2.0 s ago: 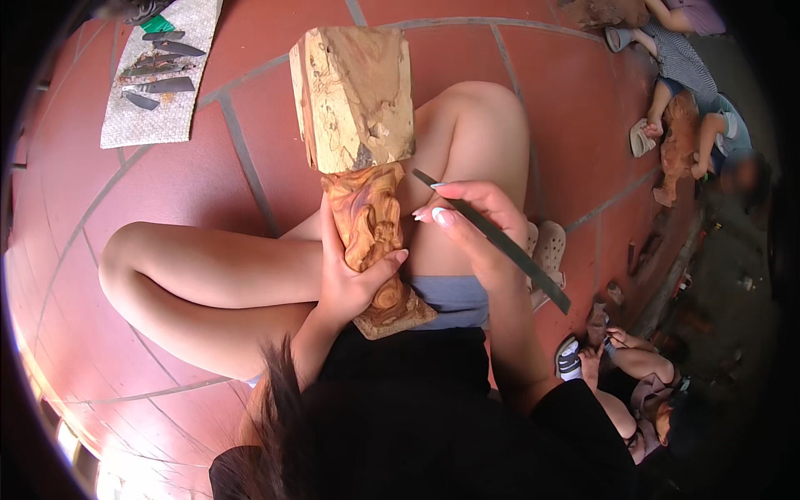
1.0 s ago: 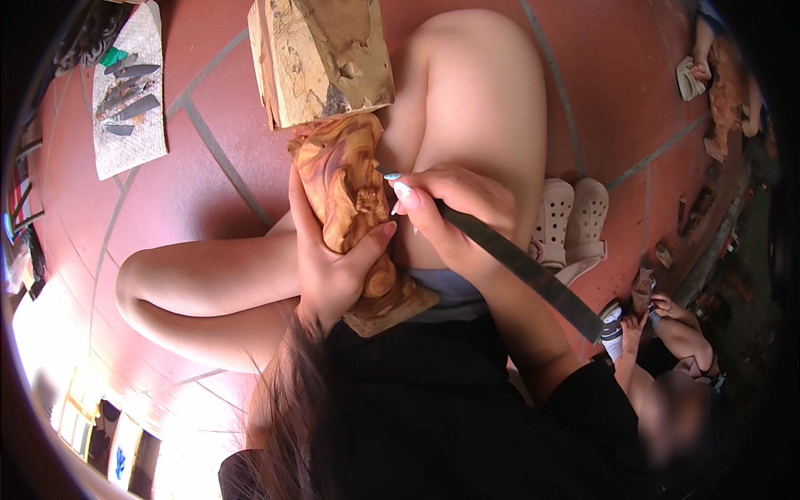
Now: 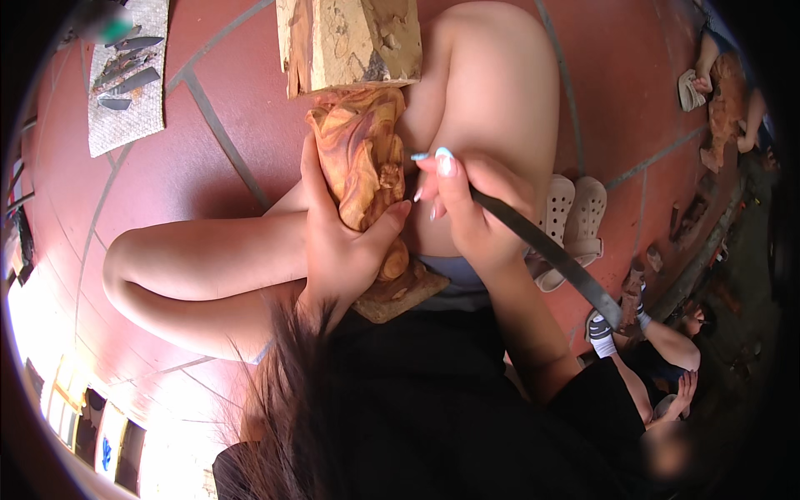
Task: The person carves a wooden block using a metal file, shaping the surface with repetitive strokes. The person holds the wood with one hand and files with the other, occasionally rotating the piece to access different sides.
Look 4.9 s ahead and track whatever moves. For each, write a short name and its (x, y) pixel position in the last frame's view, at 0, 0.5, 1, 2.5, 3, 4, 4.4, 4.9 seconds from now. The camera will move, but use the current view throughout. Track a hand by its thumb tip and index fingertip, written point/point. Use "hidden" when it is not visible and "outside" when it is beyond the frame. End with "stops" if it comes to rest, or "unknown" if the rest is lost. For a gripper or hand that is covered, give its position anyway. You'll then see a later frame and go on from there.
long flat metal file: (525, 229) (531, 237) (528, 242) (518, 243) (516, 246) (538, 208) (523, 225) (525, 222)
left hand: (399, 204)/(313, 131) (401, 203)/(318, 130) (400, 201)/(318, 131) (399, 197)/(317, 128) (398, 199)/(318, 127) (402, 205)/(332, 130) (406, 204)/(329, 129) (406, 205)/(337, 128)
right hand: (444, 158)/(426, 164) (431, 161)/(419, 169) (434, 169)/(423, 174) (429, 168)/(418, 173) (428, 170)/(418, 176) (436, 151)/(416, 161) (439, 163)/(424, 138) (426, 181)/(433, 161)

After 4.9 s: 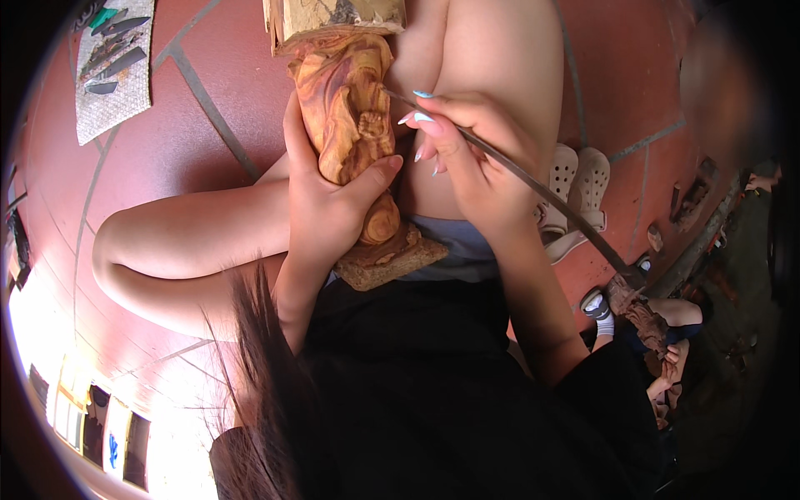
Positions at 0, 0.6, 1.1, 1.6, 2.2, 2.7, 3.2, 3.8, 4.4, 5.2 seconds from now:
long flat metal file: (525, 177) (504, 201) (507, 192) (504, 197) (498, 196) (492, 199) (498, 199) (505, 194) (499, 190) (497, 204)
left hand: (394, 162)/(321, 85) (394, 163)/(320, 88) (394, 163)/(324, 90) (393, 162)/(321, 91) (391, 158)/(311, 85) (383, 156)/(296, 87) stops
right hand: (415, 133)/(422, 111) (419, 146)/(416, 125) (410, 147)/(414, 120) (414, 143)/(414, 122) (410, 132)/(413, 104) (407, 142)/(404, 112) (407, 138)/(403, 103) (414, 128)/(404, 112) (409, 122)/(398, 104) (416, 128)/(402, 109)

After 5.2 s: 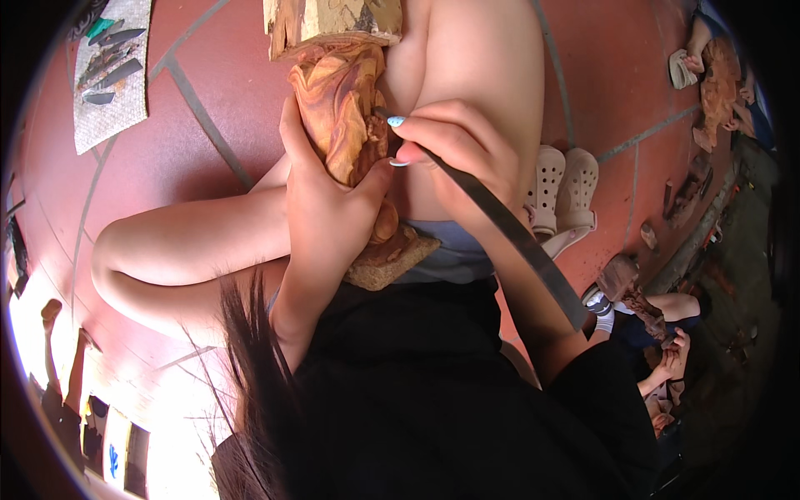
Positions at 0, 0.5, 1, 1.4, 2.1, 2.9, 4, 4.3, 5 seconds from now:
carved wooden figure with rough block base: (338, 90) (334, 93) (332, 90) (323, 127) (343, 205) (347, 201) (344, 205) (348, 206) (347, 151)
long flat metal file: (494, 210) (486, 215) (496, 215) (544, 156) (583, 242) (591, 230) (583, 212) (580, 216) (579, 209)
left hand: (382, 163)/(296, 96) (382, 163)/(295, 97) (378, 164)/(298, 96) (376, 229)/(316, 132) (379, 287)/(292, 167) (379, 277)/(289, 170) (368, 271)/(278, 174) (372, 270)/(283, 173) (390, 283)/(322, 152)
right hand: (413, 139)/(401, 121) (401, 147)/(396, 130) (405, 145)/(398, 133) (500, 168)/(494, 138) (475, 245)/(443, 228) (441, 229)/(423, 209) (462, 199)/(436, 187) (459, 220)/(435, 205) (515, 191)/(492, 166)

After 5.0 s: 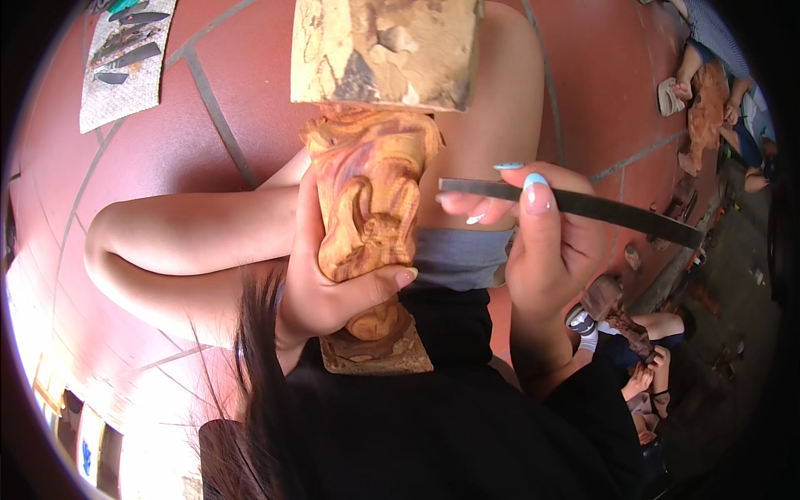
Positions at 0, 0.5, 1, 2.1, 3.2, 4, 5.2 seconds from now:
carved wooden figure with rough block base: (372, 150) (340, 142) (349, 146) (357, 154) (363, 144) (369, 144) (355, 143)
long flat metal file: (578, 204) (521, 163) (511, 169) (495, 183) (504, 233) (476, 258) (470, 255)
left hand: (402, 276)/(346, 150) (362, 264)/(383, 199) (355, 277)/(386, 199) (314, 296)/(384, 258) (391, 266)/(392, 177) (389, 266)/(386, 182) (381, 258)/(380, 186)
right hand: (525, 189)/(507, 167) (474, 155)/(445, 130) (464, 159)/(437, 137) (399, 197)/(404, 167) (422, 179)/(418, 164) (425, 200)/(423, 195) (418, 203)/(419, 197)

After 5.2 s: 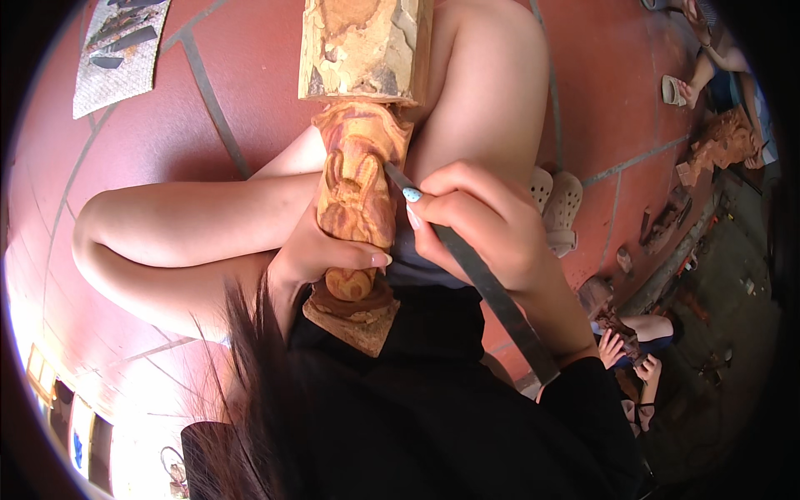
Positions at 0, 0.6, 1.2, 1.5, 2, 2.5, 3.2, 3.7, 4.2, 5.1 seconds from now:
carved wooden figure with rough block base: (362, 140) (360, 136) (358, 132) (353, 131) (349, 132) (351, 144) (383, 157) (390, 156) stops
long flat metal file: (475, 269) (466, 263) (477, 268) (474, 265) (483, 292) (525, 268) (501, 282) (502, 278) (502, 265) (509, 260)
right hand: (426, 211)/(429, 207) (418, 210)/(424, 207) (415, 207)/(423, 205) (411, 207)/(421, 207) (418, 229)/(427, 229) (460, 244)/(467, 231) (444, 232)/(449, 214) (453, 232)/(451, 218) (451, 218)/(445, 207) (457, 219)/(446, 208)

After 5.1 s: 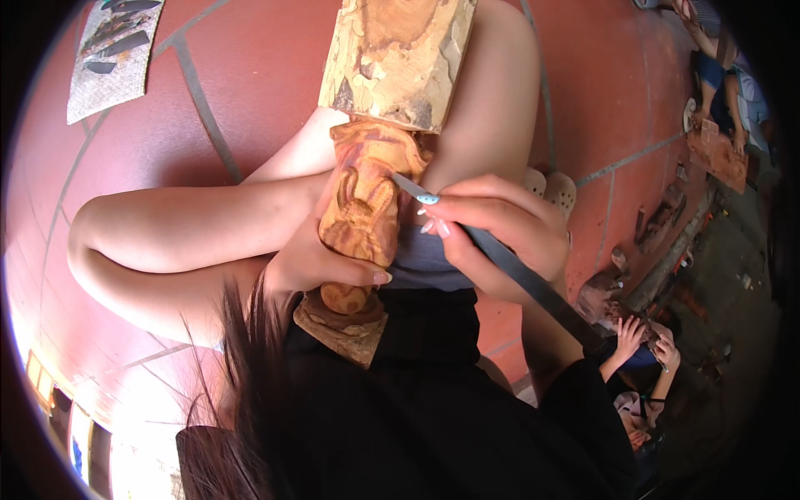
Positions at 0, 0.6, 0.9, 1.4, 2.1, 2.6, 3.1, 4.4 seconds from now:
long flat metal file: (502, 257) (515, 255) (520, 244) (512, 232) (502, 264) (488, 280) (484, 278) (486, 301)
left hand: (383, 285)/(380, 164) (381, 284)/(378, 163) (378, 284)/(378, 163) (380, 283)/(380, 164) (377, 283)/(378, 171) (372, 280)/(378, 175) (372, 277)/(383, 188) (371, 276)/(382, 202)
right hand: (447, 218)/(435, 206) (451, 210)/(436, 200) (455, 204)/(436, 196) (450, 198)/(433, 190) (447, 221)/(435, 212) (435, 224)/(429, 215) (428, 222)/(423, 214) (434, 240)/(446, 244)

